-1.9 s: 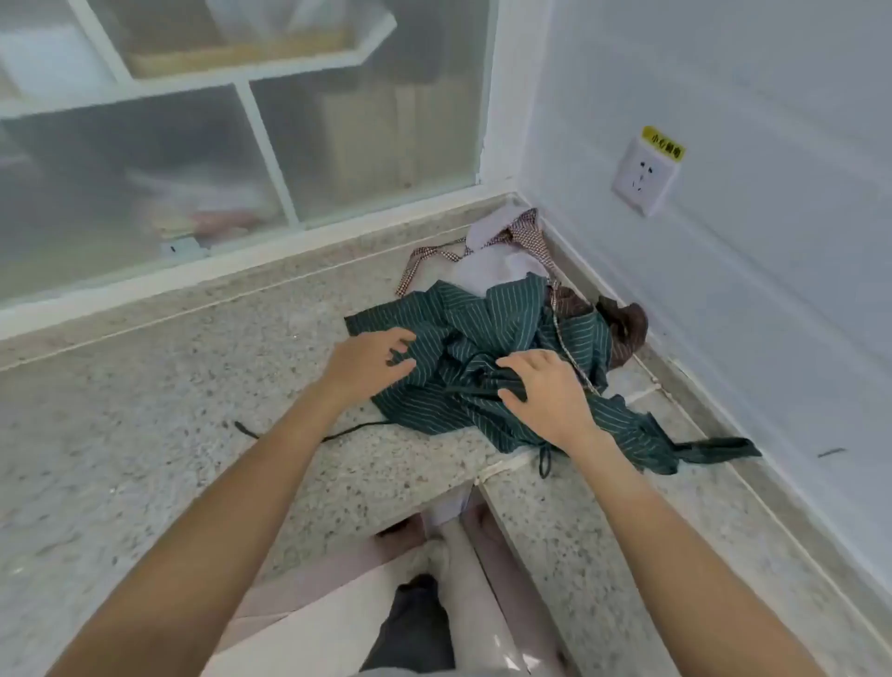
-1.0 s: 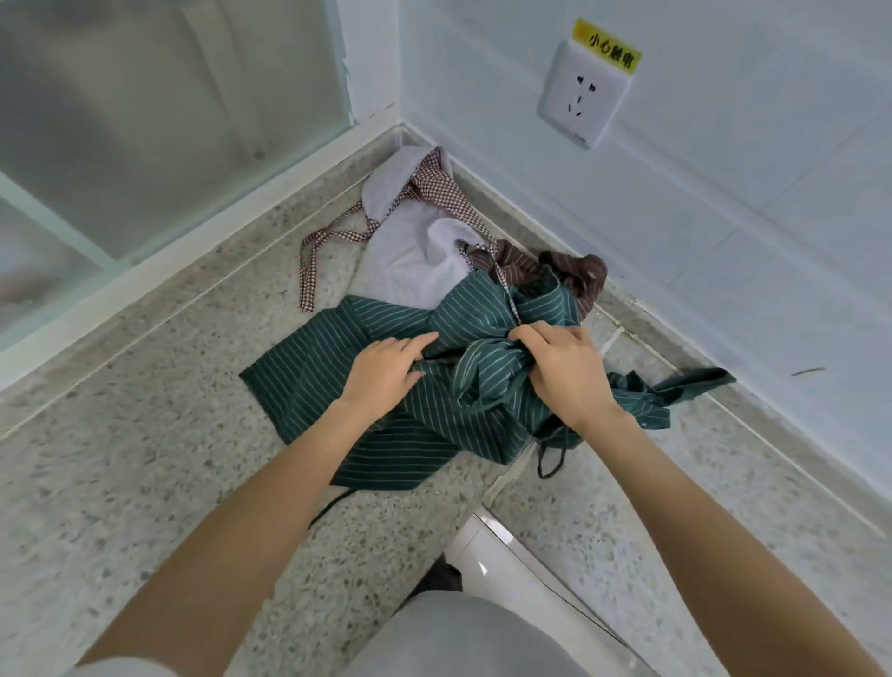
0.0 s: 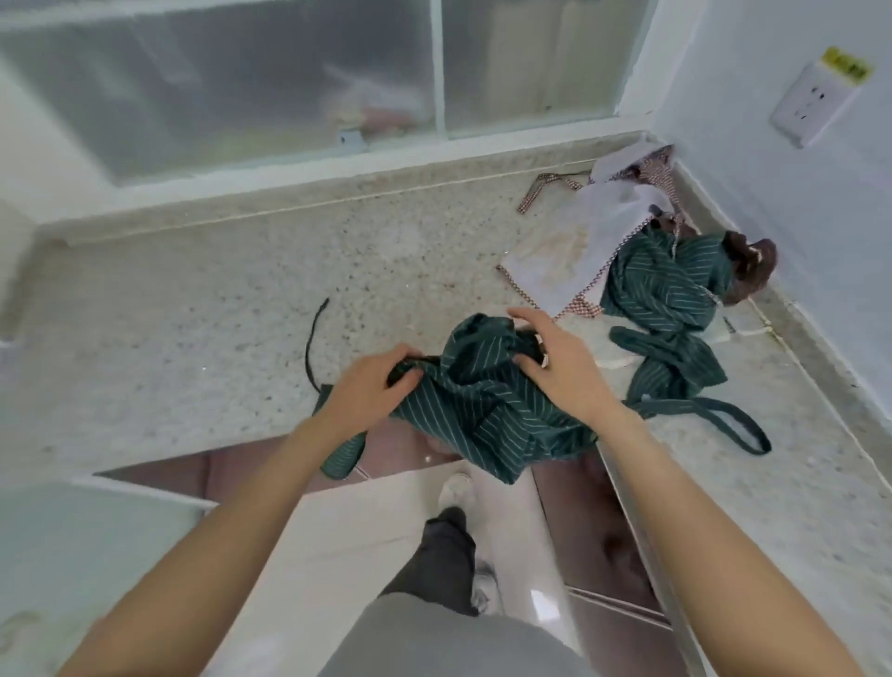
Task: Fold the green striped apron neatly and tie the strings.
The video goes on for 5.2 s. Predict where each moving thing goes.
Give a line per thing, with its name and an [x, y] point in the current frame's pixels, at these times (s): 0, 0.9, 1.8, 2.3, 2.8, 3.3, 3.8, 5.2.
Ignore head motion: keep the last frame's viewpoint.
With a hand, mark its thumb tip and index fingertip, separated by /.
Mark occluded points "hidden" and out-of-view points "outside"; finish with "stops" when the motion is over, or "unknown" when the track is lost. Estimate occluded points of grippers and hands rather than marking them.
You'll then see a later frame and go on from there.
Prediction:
green striped apron: [477, 398] [347, 414] [270, 423] [284, 414] [236, 336] [235, 314] [253, 339] [262, 302]
left hand: [424, 368]/[426, 364] [280, 317]/[281, 321] [188, 378]/[192, 380] [131, 383]/[148, 402] [62, 240]/[51, 234] [151, 208]/[139, 192] [223, 273]/[214, 245] [359, 299]/[362, 268]
right hand: [513, 353]/[508, 309] [371, 295]/[361, 290] [326, 306]/[320, 298] [331, 292]/[309, 283] [292, 164]/[269, 162] [287, 191]/[288, 163] [295, 263]/[304, 253] [401, 306]/[414, 301]

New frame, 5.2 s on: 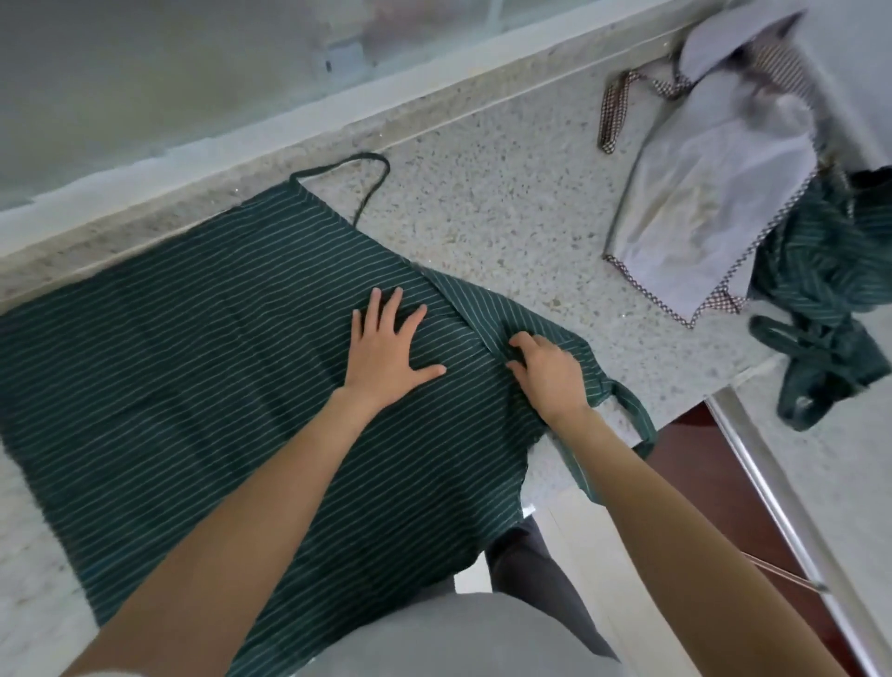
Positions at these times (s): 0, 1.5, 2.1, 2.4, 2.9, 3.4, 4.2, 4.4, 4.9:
green striped apron: [293, 405] [380, 417] [307, 456] [312, 443] [330, 541] [371, 612] [288, 444] [292, 402] [293, 392]
left hand: [447, 364]/[421, 302] [406, 509]/[392, 484] [353, 629]/[299, 553] [357, 637]/[321, 566] outside outside outside [2, 388]/[17, 386] [59, 362]/[64, 363]
right hand: [508, 358]/[516, 339] [484, 521]/[472, 523] [426, 566]/[422, 491] [460, 564]/[443, 516] [549, 584]/[523, 583] [566, 636]/[550, 625] [344, 246]/[346, 232] [310, 209]/[319, 202] [310, 217]/[327, 209]

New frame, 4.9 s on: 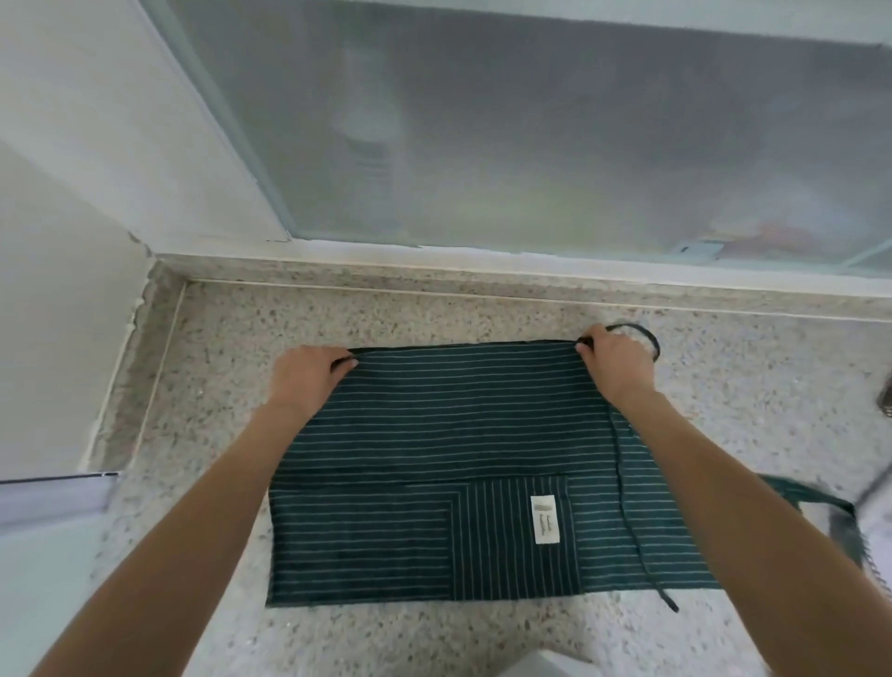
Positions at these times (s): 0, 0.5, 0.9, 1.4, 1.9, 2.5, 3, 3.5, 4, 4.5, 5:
green striped apron: [495, 475] [499, 476] [509, 476] [486, 499] [496, 488] [503, 496] [491, 493] [487, 515] [458, 498] [455, 454] [450, 457]
left hand: [354, 354]/[349, 352] [460, 382]/[464, 363] [556, 453]/[546, 370] [531, 460]/[528, 396] [623, 560]/[625, 465] [618, 567]/[628, 468] [489, 581]/[468, 528] [377, 603]/[384, 577] [336, 498]/[329, 484] [336, 403]/[332, 394] [400, 421]/[404, 400]
right hand: [583, 339]/[595, 336] [599, 411]/[632, 404] [654, 432]/[658, 433] [674, 432]/[674, 403] [743, 541]/[738, 525] [753, 534]/[757, 519] [533, 628]/[518, 589] [527, 606]/[530, 592] [550, 489]/[554, 480] [517, 387]/[523, 384] [514, 429]/[524, 412]

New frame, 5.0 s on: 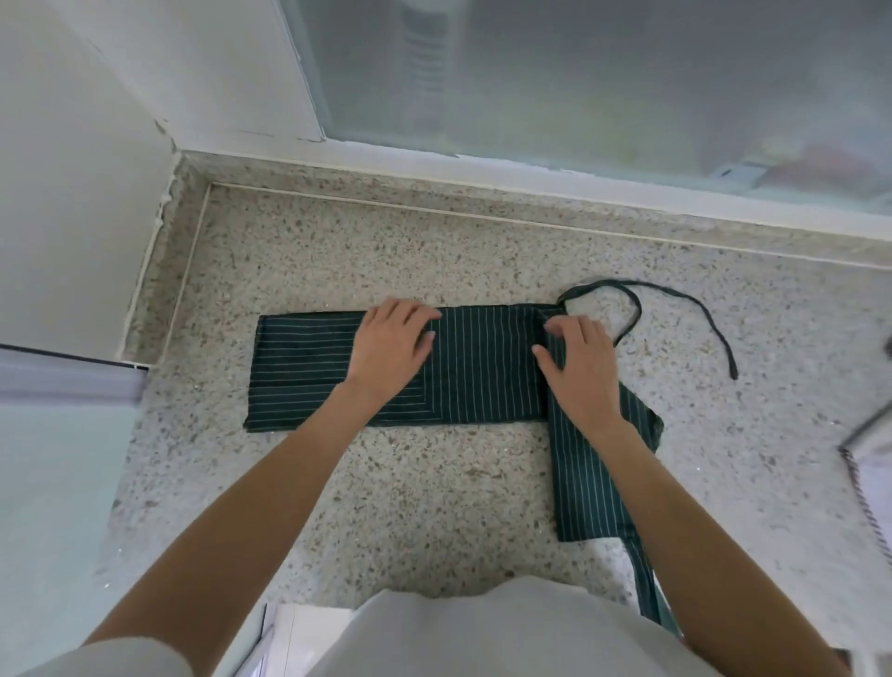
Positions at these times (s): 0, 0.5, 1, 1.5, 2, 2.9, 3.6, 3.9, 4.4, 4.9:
green striped apron: [474, 370] [490, 389] [496, 391] [490, 386] [501, 391] [503, 392] [578, 404] [604, 402] [608, 400] [616, 397]
left hand: [428, 332]/[433, 313] [510, 424]/[513, 365] [524, 438]/[559, 380] [562, 434]/[566, 347] [523, 405]/[525, 360] [291, 409]/[238, 374] [577, 382]/[574, 362] [678, 447]/[668, 429] [525, 435]/[468, 386] [524, 438]/[495, 385]
right hand: [539, 345]/[550, 330] [555, 525]/[572, 497] [764, 383]/[752, 381] [730, 400]/[765, 369] [641, 404]/[635, 387] [473, 438]/[474, 417] [543, 468]/[538, 436] [729, 461]/[718, 443] [676, 396]/[693, 379] [676, 390]/[689, 351]

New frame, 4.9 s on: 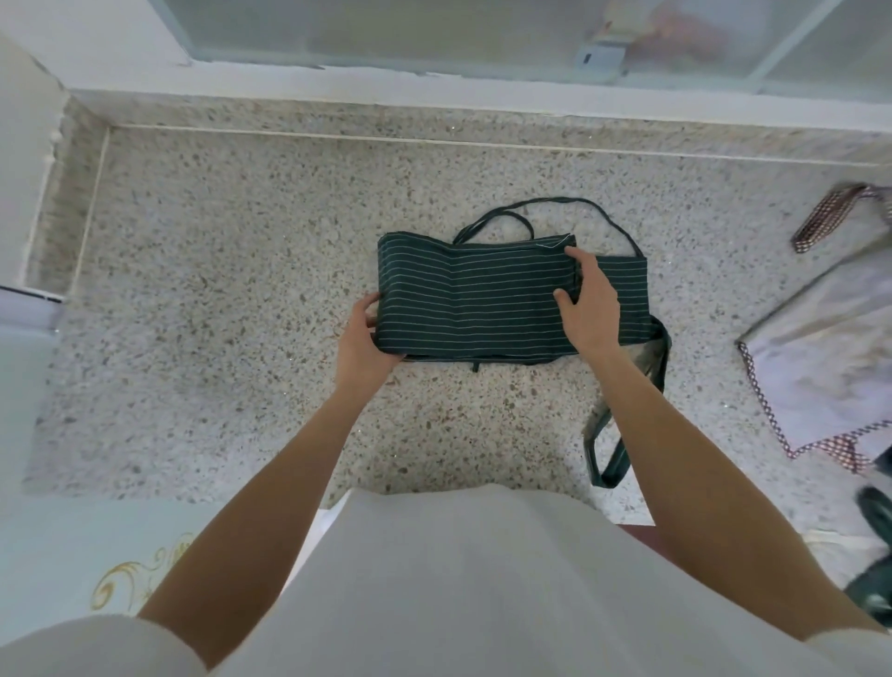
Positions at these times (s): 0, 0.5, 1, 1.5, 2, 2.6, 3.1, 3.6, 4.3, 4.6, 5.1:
green striped apron: [502, 300] [519, 314] [523, 318] [530, 332] [564, 311] [576, 286] [580, 282] [588, 264] [556, 286] [536, 308] [538, 303]
left hand: [411, 343]/[381, 294] [398, 360]/[415, 323] [425, 277]/[440, 256] [412, 397]/[438, 378] [504, 308]/[516, 302] [567, 215]/[575, 206] [560, 290]/[570, 261] [550, 304]/[549, 244] [529, 242]/[522, 226] [528, 340]/[524, 297] [531, 332]/[527, 278]
right hand: [559, 288]/[569, 248] [632, 325]/[638, 288] [545, 340]/[543, 317] [580, 371]/[568, 349] [568, 391]/[575, 371] [619, 333]/[623, 332] [583, 343]/[596, 317] [631, 285]/[632, 285] [588, 320]/[593, 336] [555, 350]/[564, 362] [550, 314]/[566, 279]

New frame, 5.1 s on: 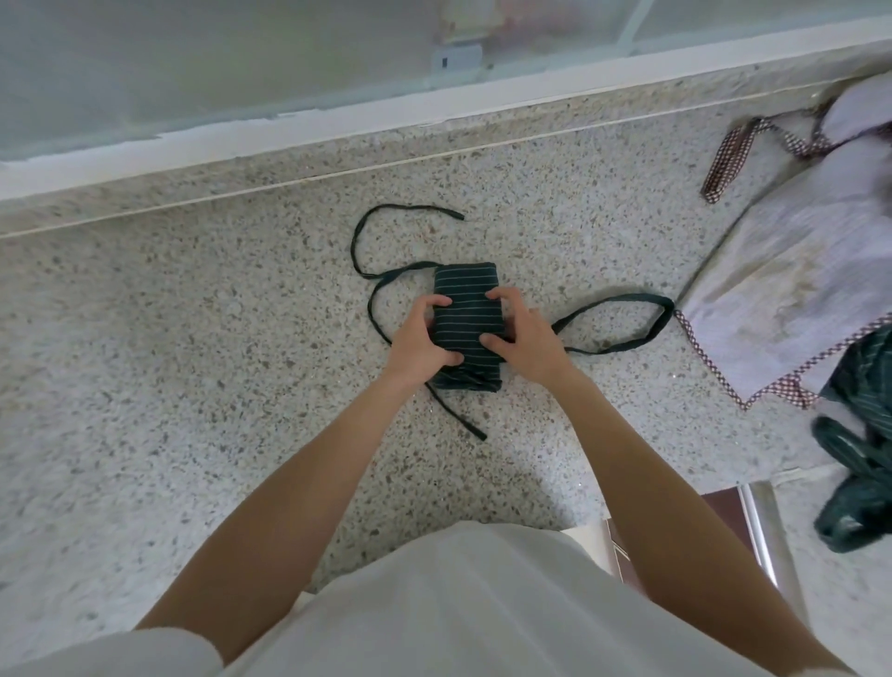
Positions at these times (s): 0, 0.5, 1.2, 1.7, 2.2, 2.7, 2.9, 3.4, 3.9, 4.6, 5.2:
green striped apron: [467, 325] [473, 316] [480, 313] [540, 296] [595, 305] [450, 431] [472, 341] [490, 323] [445, 368] [421, 261] [446, 247]
left hand: [465, 360]/[448, 304] [462, 339]/[449, 309] [472, 325]/[461, 290] [438, 356]/[446, 352] [430, 424]/[436, 406] [423, 363]/[430, 391] [421, 361]/[432, 398] [420, 380]/[446, 378] [409, 331]/[408, 326] [390, 277]/[390, 267] [405, 278]/[411, 270]
right hand: [480, 336]/[487, 295] [496, 342]/[496, 291] [487, 336]/[501, 286] [547, 316]/[556, 304] [577, 319]/[635, 300] [468, 463]/[451, 396] [478, 405]/[477, 316] [492, 364]/[504, 302] [450, 377]/[465, 340] [426, 262]/[436, 264] [425, 270]/[416, 266]

